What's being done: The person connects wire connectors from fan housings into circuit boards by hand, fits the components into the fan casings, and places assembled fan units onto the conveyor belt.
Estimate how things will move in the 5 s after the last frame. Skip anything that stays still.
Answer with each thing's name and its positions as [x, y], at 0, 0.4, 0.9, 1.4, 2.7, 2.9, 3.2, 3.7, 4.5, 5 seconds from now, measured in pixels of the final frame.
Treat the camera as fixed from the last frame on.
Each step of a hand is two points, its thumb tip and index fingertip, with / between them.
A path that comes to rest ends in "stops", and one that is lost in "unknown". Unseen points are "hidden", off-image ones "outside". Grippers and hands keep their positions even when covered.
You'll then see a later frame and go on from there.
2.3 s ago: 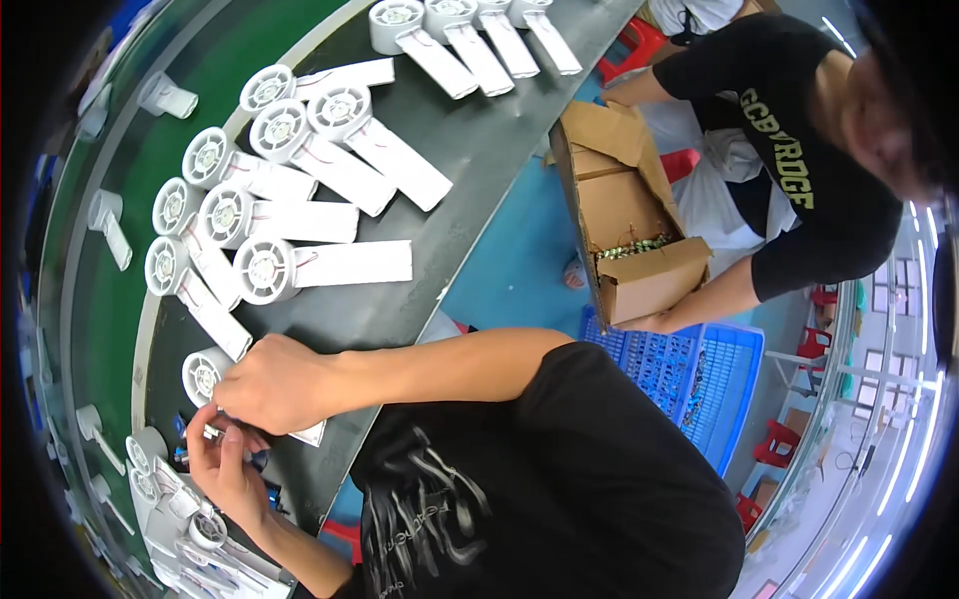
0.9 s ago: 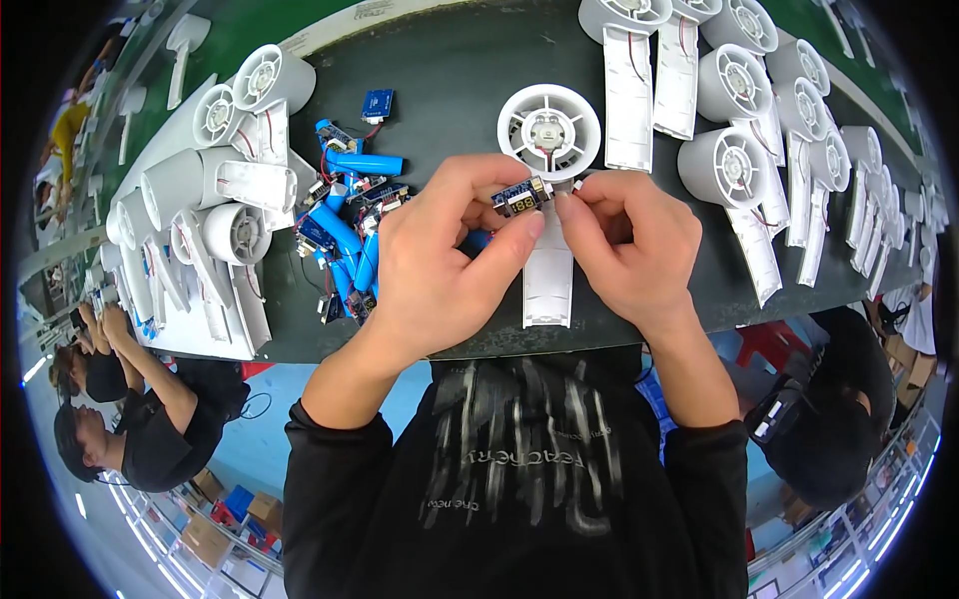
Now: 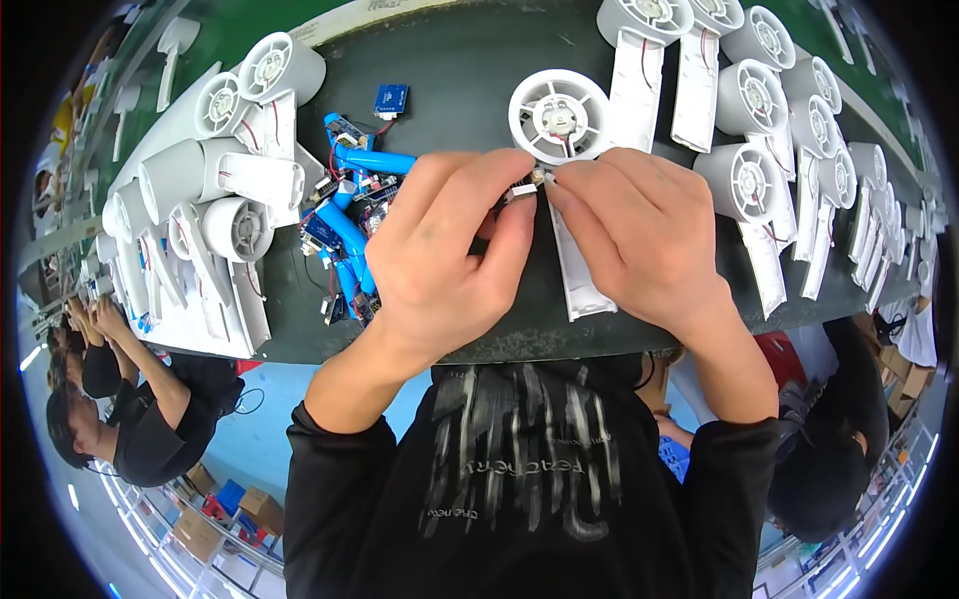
white fan housing: [563, 147] [559, 147] [559, 153] [560, 167] [560, 183] [560, 184] [558, 187] [568, 177] outside outside
circuit board with blue battery: [520, 189] [521, 202] [528, 205] [540, 220] [543, 244] [540, 245] [540, 255] [530, 198] outside outside
left hand: [512, 199]/[516, 160] [515, 206]/[517, 169] [517, 209]/[527, 174] [517, 222]/[537, 186] [521, 242]/[545, 200] [517, 245]/[541, 202] [518, 253]/[539, 215] [524, 209]/[530, 175] outside outside
right hand: [568, 197]/[568, 182] [563, 204]/[567, 187] [567, 214]/[574, 198] [570, 233]/[580, 215] [570, 245]/[583, 234] [570, 245]/[581, 232] [566, 251]/[577, 234] [553, 248]/[589, 200] outside [461, 7]/outside

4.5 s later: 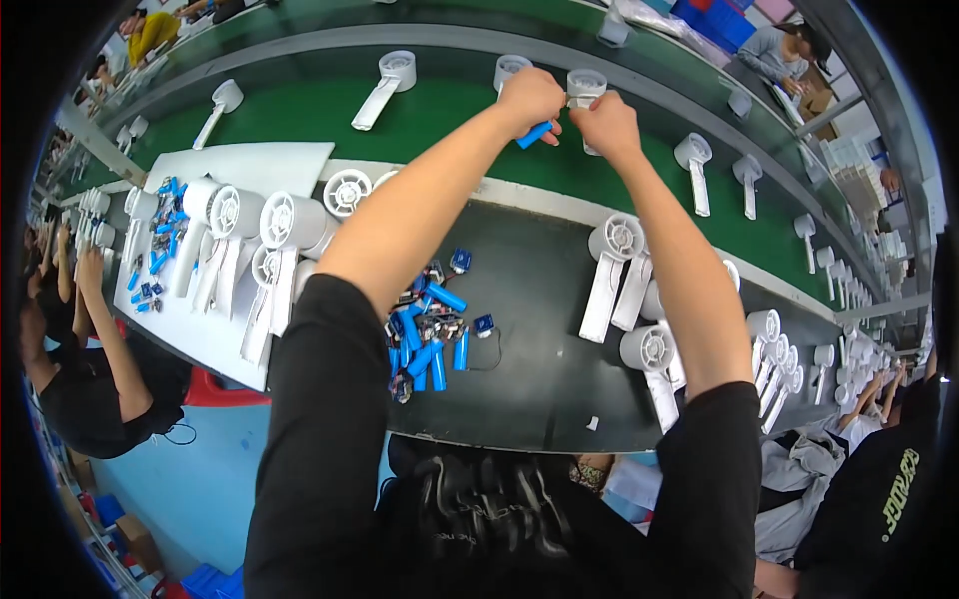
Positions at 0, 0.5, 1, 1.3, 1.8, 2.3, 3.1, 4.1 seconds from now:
white fan housing: [586, 93] [560, 123] stops
circuit board with blue battery: [542, 126] [320, 107] stops
white fan housing: [509, 70] [482, 110] [555, 164] [551, 262] [546, 278] [546, 278] [551, 292] [551, 305]
circuit board with blue battery: hidden hidden [559, 266] [633, 340] [566, 360] [472, 339] [526, 320] [523, 328]
left hand: [561, 104]/[561, 107] [494, 93]/[475, 70] [556, 185]/[526, 142] [549, 306]/[534, 245] [558, 384]/[558, 349] [470, 352]/[469, 335] [531, 327]/[529, 321] [525, 341]/[523, 317]
right hand: [571, 110]/[592, 110] [516, 214]/[500, 191] [559, 273]/[552, 253] [651, 336]/[632, 304] [579, 359]/[566, 338] [570, 324]/[562, 306] [554, 313]/[552, 307] [562, 317]/[570, 316]

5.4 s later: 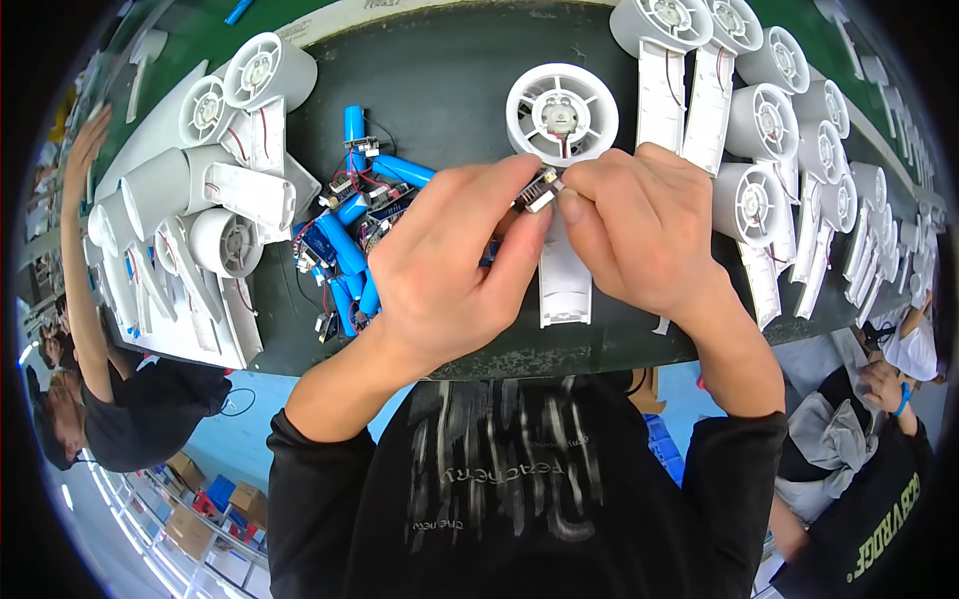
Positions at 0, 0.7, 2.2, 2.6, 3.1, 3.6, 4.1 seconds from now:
white fan housing: [562, 147] [575, 159] [560, 106] outside outside stops
circuit board with blue battery: [538, 192] [561, 213] [505, 169] outside outside stops
white fan housing: hidden hidden outside outside outside [566, 11] [591, 121]
left hand: [528, 212]/[525, 162] [530, 228]/[546, 182] [502, 183]/[513, 150] outside outside [584, 99]/outside [462, 205]/[443, 196]
right hand: [571, 192]/[578, 182] [584, 214]/[588, 202] [560, 200]/[571, 186] outside outside [658, 112]/[629, 81] [630, 221]/[624, 183]

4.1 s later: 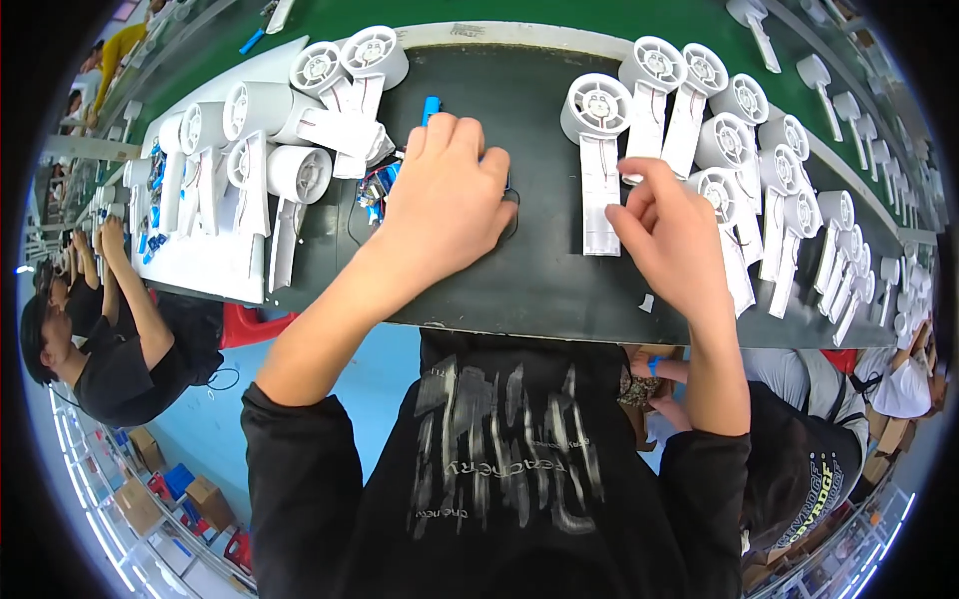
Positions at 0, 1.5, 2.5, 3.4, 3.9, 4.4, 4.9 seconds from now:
circuit board with blue battery: hidden [556, 166] [558, 179] [562, 191] [562, 199] [567, 197] [555, 191]
left hand: [499, 181]/[486, 172] [578, 159]/[566, 171] [550, 195]/[549, 175] [547, 201]/[555, 169] [540, 206]/[560, 172] [546, 205]/[563, 171] [543, 197]/[549, 167]
right hand: [621, 206]/[617, 177] [597, 168]/[595, 155] [588, 188]/[593, 179] [591, 199]/[599, 188] stops

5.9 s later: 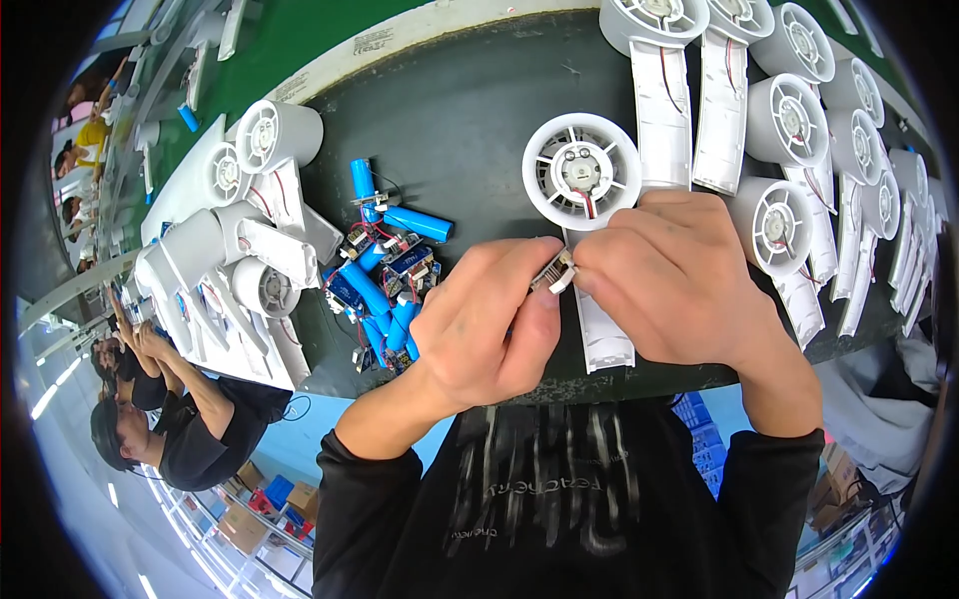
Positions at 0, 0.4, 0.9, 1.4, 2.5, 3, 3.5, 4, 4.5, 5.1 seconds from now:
white fan housing: [584, 199] [579, 204] [566, 219] [555, 233] [218, 39] stops
circuit board with blue battery: [554, 273] [550, 275] [550, 299] [493, 288] [206, 67] [96, 314] stops
white fan housing: hidden hidden hidden hidden outside [565, 192] [568, 187] [551, 188] stops
circuit board with blue battery: hidden hidden hidden hidden hidden [385, 190] [334, 200] [380, 215] [354, 231] [406, 190]
left hand: [532, 281]/[542, 238] [531, 287]/[540, 248] [528, 307]/[538, 266] [500, 251]/[520, 228] [253, 3]/[244, 6] [378, 211]/[379, 185] [356, 229]/[349, 185] [411, 238]/[390, 185] [399, 260]/[365, 187] [398, 258]/[390, 210]
right hand: [593, 276]/[597, 261] [588, 280]/[593, 266] [585, 299]/[592, 284] [575, 279]/[601, 248] outside [594, 269]/[615, 195] [587, 249]/[582, 229] [565, 250]/[558, 215] [449, 209]/[421, 177] [388, 189]/[365, 174]

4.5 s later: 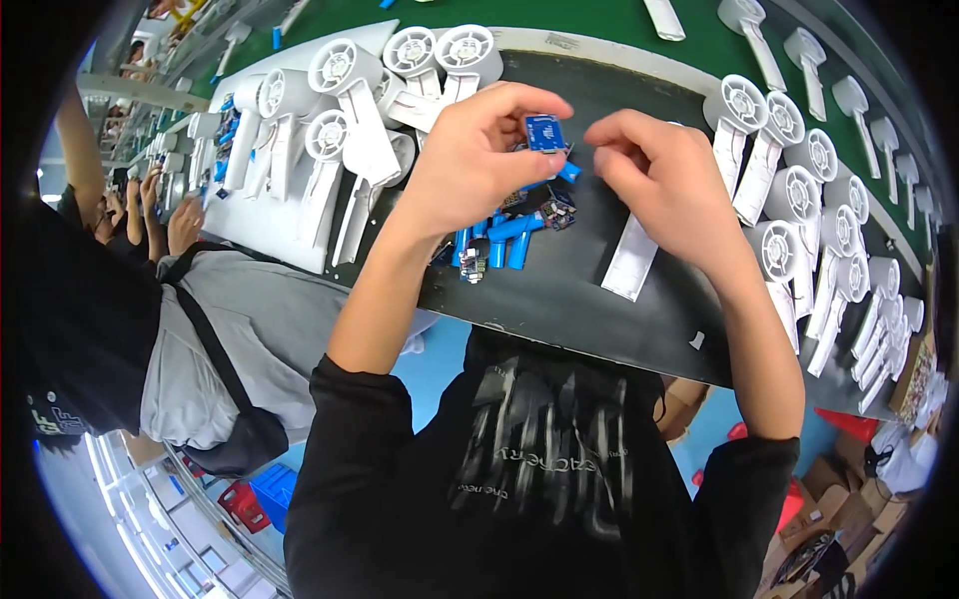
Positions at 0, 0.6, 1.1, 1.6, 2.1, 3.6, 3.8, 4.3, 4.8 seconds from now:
white fan housing: [647, 217] [647, 217] [647, 217] [647, 217] [647, 217] [647, 217] [647, 217] [647, 217] [669, 174]
circuit board with blue battery: [544, 135] [589, 132] [631, 234] [642, 188] [674, 178] [649, 213] [636, 236] [596, 221] [609, 178]
left hand: [564, 168]/[568, 115] [543, 176]/[553, 144] [590, 161]/[606, 133] [623, 201]/[634, 185] [383, 11]/outside [187, 150]/[188, 132] [581, 284]/[595, 192] [588, 234]/[604, 207] [603, 188]/[616, 171]
right hand: [605, 158]/[594, 133] [601, 119]/[575, 108] [651, 229]/[619, 205] [668, 223]/[660, 176] [690, 192]/[668, 158] [667, 229]/[664, 181] [650, 253]/[656, 206] [695, 252]/[698, 211] [657, 247]/[651, 220]

